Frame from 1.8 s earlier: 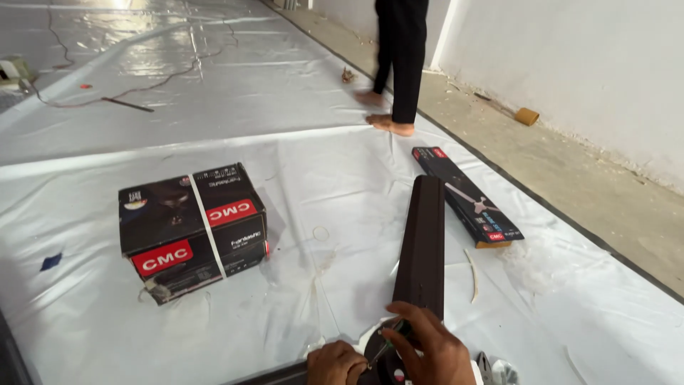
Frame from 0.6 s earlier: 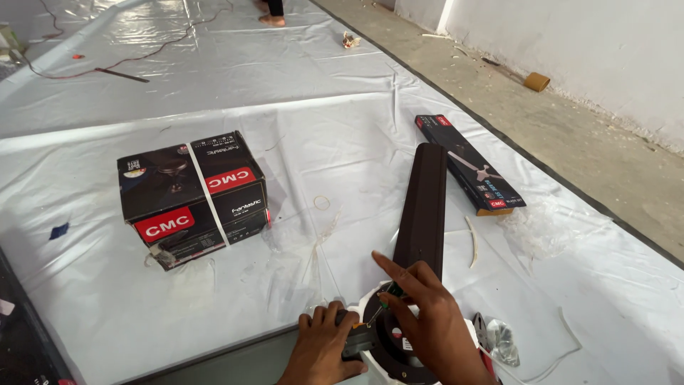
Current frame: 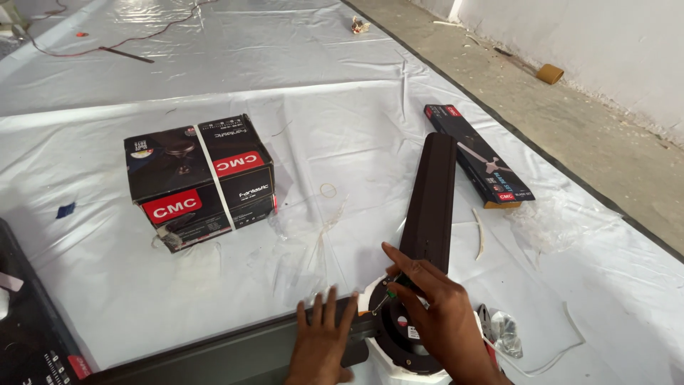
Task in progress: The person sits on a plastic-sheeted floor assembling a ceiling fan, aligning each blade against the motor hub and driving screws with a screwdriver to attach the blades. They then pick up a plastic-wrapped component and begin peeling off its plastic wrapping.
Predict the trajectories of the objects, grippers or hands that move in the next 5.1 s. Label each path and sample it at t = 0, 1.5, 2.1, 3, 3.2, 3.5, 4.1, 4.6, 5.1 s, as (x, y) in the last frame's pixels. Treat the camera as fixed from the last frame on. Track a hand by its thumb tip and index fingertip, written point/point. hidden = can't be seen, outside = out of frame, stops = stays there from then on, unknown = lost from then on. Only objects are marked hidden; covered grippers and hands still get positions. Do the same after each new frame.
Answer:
dark brown fan blade: (219, 358) (261, 232) (266, 231) (278, 231) (280, 232) (280, 232) (283, 232) (266, 232) (239, 291)
green-handled screwdriver: (389, 296) (395, 293) (399, 288) (401, 287) (403, 287) (402, 287) (401, 286) (404, 286) (407, 291)
left hand: (345, 384)/(353, 296) (313, 311)/(313, 307) (352, 337)/(350, 339) (369, 337)/(370, 343) (373, 345)/(371, 343) (380, 357)/(374, 330) (368, 346)/(364, 332) (270, 263)/(269, 267) (256, 310)/(257, 311)
right hand: (390, 286)/(386, 238) (400, 283)/(400, 238) (403, 281)/(402, 239) (406, 283)/(399, 242) (407, 283)/(399, 242) (406, 283)/(399, 242) (406, 282)/(397, 242) (405, 287)/(396, 248) (406, 291)/(396, 254)

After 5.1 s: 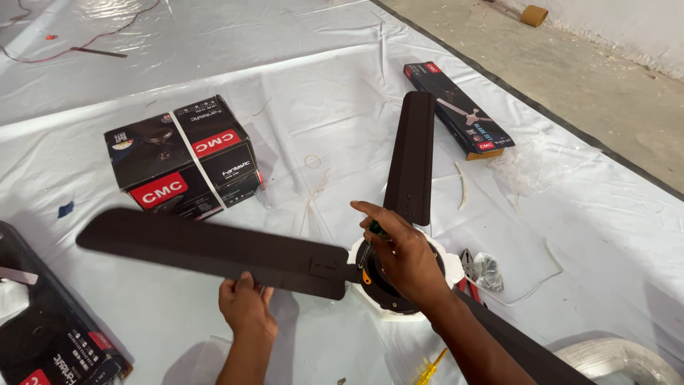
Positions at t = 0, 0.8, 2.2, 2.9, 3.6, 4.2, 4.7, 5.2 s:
dark brown fan blade: (219, 252) (190, 310) (176, 326) (182, 325) (184, 312) (176, 312) stops
green-handled screwdriver: (372, 235) (369, 231) (380, 384) stops
small metal screw: (342, 381) (342, 381) hidden hidden (364, 273) (352, 271) (347, 273) hidden
left hand: (246, 275)/(247, 276) (253, 318)/(238, 311) (239, 315)/(239, 318) (243, 317)/(242, 315) (245, 312)/(235, 306) (249, 317)/(233, 308) stops
right hand: (370, 235)/(357, 203) (372, 225)/(375, 188) (358, 311)/(357, 301) (359, 312)/(359, 302) (364, 271)/(364, 263) (356, 272)/(355, 265) (353, 273)/(349, 267) (356, 272)/(357, 271)

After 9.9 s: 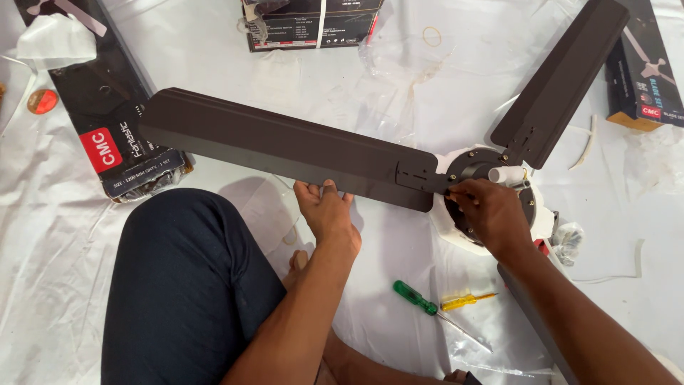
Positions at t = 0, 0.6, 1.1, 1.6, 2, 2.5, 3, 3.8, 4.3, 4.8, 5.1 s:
green-handled screwdriver: (432, 308) (432, 308) (432, 308) (432, 308) (432, 308) (432, 308) (442, 248) (528, 168) (511, 165) (513, 169) (514, 170)
left hand: (331, 186)/(318, 167) (330, 189)/(315, 172) (330, 190)/(315, 173) (330, 192)/(317, 175) (331, 191)/(318, 174) (333, 194)/(316, 176) (342, 192)/(324, 186) (341, 192)/(318, 177) (341, 194)/(320, 179) stops
right hand: (456, 197)/(455, 190) (451, 192)/(455, 193) (449, 186)/(461, 198) (449, 191)/(459, 195) (447, 188)/(462, 200) (447, 198)/(461, 204) (456, 263)/(437, 217) (540, 159)/(579, 139) (532, 162)/(555, 132) (525, 157)/(546, 127) (530, 156)/(548, 123)

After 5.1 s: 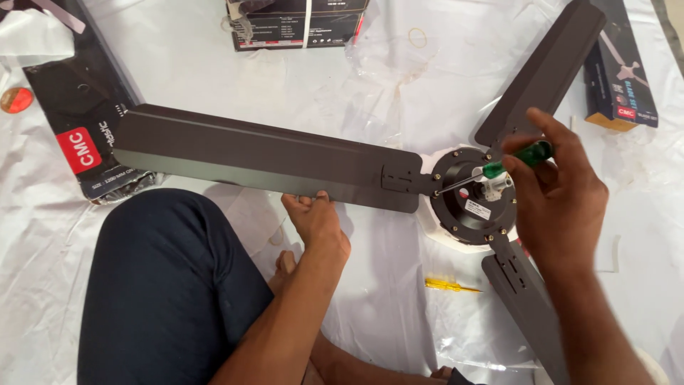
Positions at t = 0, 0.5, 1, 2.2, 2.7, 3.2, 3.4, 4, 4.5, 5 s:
green-handled screwdriver: (494, 170) (504, 174) (495, 174) (484, 176) (467, 180) (470, 181) (478, 188) (490, 185) (488, 191) (479, 188)
left hand: (325, 195)/(305, 180) (324, 195)/(305, 180) (325, 195)/(305, 179) (326, 197)/(307, 180) (325, 193)/(315, 183) (328, 195)/(316, 186) (328, 197)/(316, 188) (333, 201)/(317, 187) stops
right hand: (508, 158)/(525, 125) (509, 157)/(536, 134) (502, 152)/(536, 139) (496, 179)/(491, 174) (488, 178)/(476, 172) (499, 189)/(494, 170) (491, 187)/(493, 192) (487, 196)/(479, 187) (486, 203)/(487, 191) (488, 191)/(485, 190)

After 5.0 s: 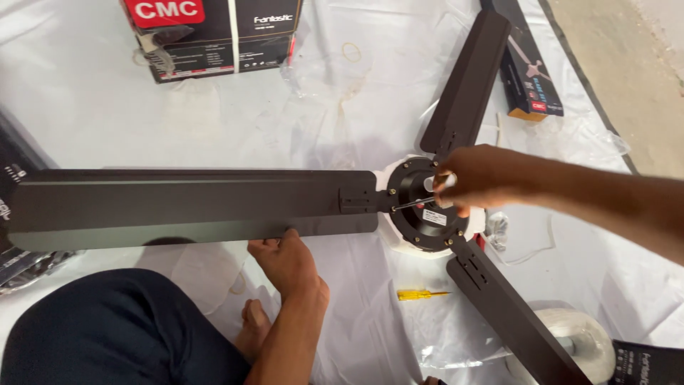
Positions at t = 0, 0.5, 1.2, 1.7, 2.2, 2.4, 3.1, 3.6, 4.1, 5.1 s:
dark brown fan blade: (198, 206) (195, 209) (213, 203) (213, 203) (213, 203) (211, 195) (203, 204) stops
green-handled screwdriver: (434, 198) (428, 201) hidden hidden (467, 184) (461, 191) (456, 170) (453, 170) (442, 154) (443, 163)
left hand: (296, 235)/(272, 221) (292, 236)/(272, 224) (458, 229)/(446, 181) (489, 181)/(469, 168) (441, 202)/(446, 176) (385, 192)/(393, 181) (389, 194)/(391, 190) (391, 192)/(395, 185) (386, 195)/(391, 188) (384, 195)/(388, 189)
right hand: (444, 203)/(440, 200) (444, 205)/(442, 212) (417, 146)/(410, 149) (435, 154)/(414, 143) (462, 138)/(436, 136) (505, 154)/(485, 145) (517, 147)/(486, 144) (511, 155)/(476, 147) (458, 144)/(462, 93) (443, 149)/(455, 119)

